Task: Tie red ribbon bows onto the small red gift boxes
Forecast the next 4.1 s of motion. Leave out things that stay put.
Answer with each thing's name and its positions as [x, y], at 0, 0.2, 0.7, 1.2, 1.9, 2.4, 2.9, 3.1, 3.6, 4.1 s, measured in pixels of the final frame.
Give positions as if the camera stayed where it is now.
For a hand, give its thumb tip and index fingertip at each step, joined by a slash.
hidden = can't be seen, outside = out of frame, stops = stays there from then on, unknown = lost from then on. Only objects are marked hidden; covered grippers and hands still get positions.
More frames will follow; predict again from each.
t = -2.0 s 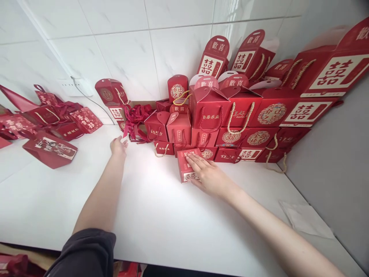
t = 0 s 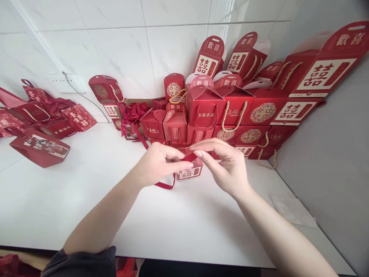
red satin ribbon: [172, 180] [194, 161] [261, 168] [219, 204] [189, 203] [188, 206] [183, 192] [185, 188] [185, 185] [186, 185]
left hand: [192, 165]/[193, 167] [195, 173]/[186, 185] [182, 197]/[170, 193] [166, 147]/[174, 144] [187, 152]/[190, 147] [185, 148]/[186, 142] [196, 171]/[190, 133] [197, 176]/[194, 140] [183, 155]/[187, 153] [184, 152]/[187, 152]
right hand: [197, 152]/[192, 153] [209, 145]/[207, 147] outside outside/[289, 261] [185, 181]/[182, 189] outside/[185, 275] [198, 156]/[192, 165] [198, 162]/[197, 164] [200, 161]/[200, 169] [197, 164]/[200, 173]

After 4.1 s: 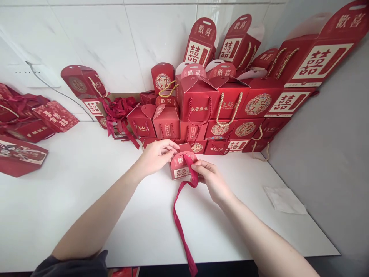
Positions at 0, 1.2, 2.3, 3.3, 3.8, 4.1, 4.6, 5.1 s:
small red gift box: [181, 164] [183, 169] [177, 167] [178, 168] [173, 169] [174, 182] [176, 183] [194, 185]
red satin ribbon: [180, 187] [180, 191] [193, 182] [185, 156] [168, 154] [173, 168] [186, 169] [194, 173]
left hand: [177, 151]/[180, 151] [187, 155]/[186, 162] [169, 148]/[173, 143] [129, 124]/[129, 127] [109, 117]/[110, 119] [118, 136]/[108, 146] [157, 178]/[158, 178] [164, 188]/[157, 184]
right hand: [191, 164]/[195, 172] [187, 168]/[186, 174] [176, 149]/[174, 150] [196, 161]/[195, 173] [198, 174]/[200, 172] [220, 165]/[227, 174] [201, 163]/[198, 177] [211, 164]/[217, 176]

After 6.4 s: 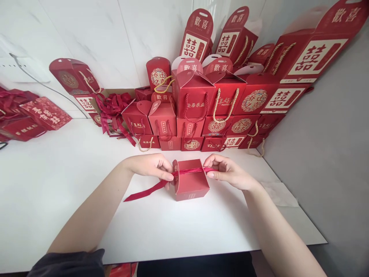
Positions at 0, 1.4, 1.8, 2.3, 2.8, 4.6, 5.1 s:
small red gift box: [191, 181] [210, 186] [210, 181] [210, 181] [210, 181] [220, 184] [220, 185]
red satin ribbon: [187, 172] [209, 172] [197, 148] [197, 147] [219, 145] [255, 141] [252, 138]
left hand: [173, 182]/[170, 186] [169, 124]/[164, 112] [197, 127]/[193, 121] [200, 128]/[193, 125] [195, 170]/[216, 142] [212, 186]/[223, 183] [219, 184]/[224, 179]
right hand: [207, 173]/[207, 169] [234, 115]/[236, 119] [204, 130]/[202, 132] [201, 127]/[198, 136] [235, 114]/[228, 127] [293, 107]/[283, 116] [282, 104]/[280, 122]

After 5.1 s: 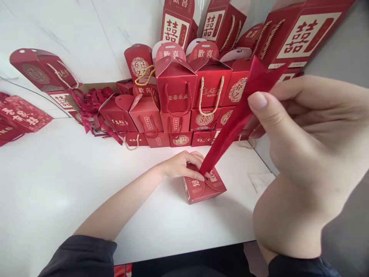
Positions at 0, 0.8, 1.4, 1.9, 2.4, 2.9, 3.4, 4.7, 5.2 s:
red satin ribbon: [228, 135] [208, 141] [202, 162] [209, 163] [218, 170] [227, 199] [210, 184] [213, 176] [210, 174]
left hand: [205, 182]/[210, 177] [207, 183]/[209, 181] [207, 183]/[209, 181] [207, 183]/[210, 181] [207, 183]/[209, 181] [206, 185]/[199, 183] [207, 184]/[208, 183] stops
right hand: [259, 93]/[255, 115] [235, 92]/[226, 105] [207, 163]/[207, 169] [227, 159]/[224, 161] [254, 147]/[234, 149] outside [211, 200]/[211, 181] [232, 175]/[239, 183] [218, 166]/[223, 182]

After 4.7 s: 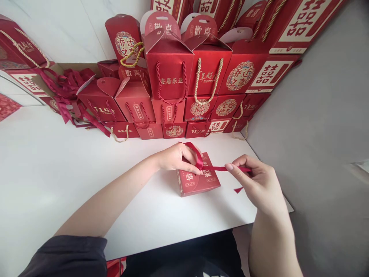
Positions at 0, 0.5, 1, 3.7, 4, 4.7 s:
small red gift box: [198, 177] [197, 177] [196, 177] [204, 166] [197, 179] [195, 179]
red satin ribbon: [208, 168] [205, 166] [202, 166] [142, 200] [174, 174] [200, 178]
left hand: [202, 176]/[201, 175] [202, 176]/[199, 176] [202, 177]/[198, 177] [201, 173]/[189, 172] [200, 176]/[196, 176] [198, 176]/[199, 178]
right hand: [227, 166]/[232, 174] [213, 158]/[217, 173] [209, 169]/[211, 175] [160, 195]/[157, 191] [195, 152]/[198, 156] [212, 196]/[215, 199]

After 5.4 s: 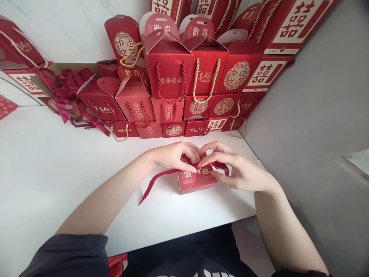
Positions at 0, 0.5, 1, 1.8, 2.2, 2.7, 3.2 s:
small red gift box: [195, 175] [195, 176] [193, 175] [193, 175] [193, 176] [195, 176] [188, 170]
left hand: [197, 172]/[197, 174] [198, 173]/[198, 173] [194, 171]/[198, 172] [194, 171]/[199, 172] [196, 174]/[197, 174] [194, 157]/[194, 160] [181, 158]/[185, 159]
right hand: [214, 168]/[201, 167] [207, 165]/[201, 166] [203, 182]/[206, 182] [208, 183]/[203, 186] [205, 180]/[203, 178] [201, 157]/[194, 158] [197, 154]/[188, 148]

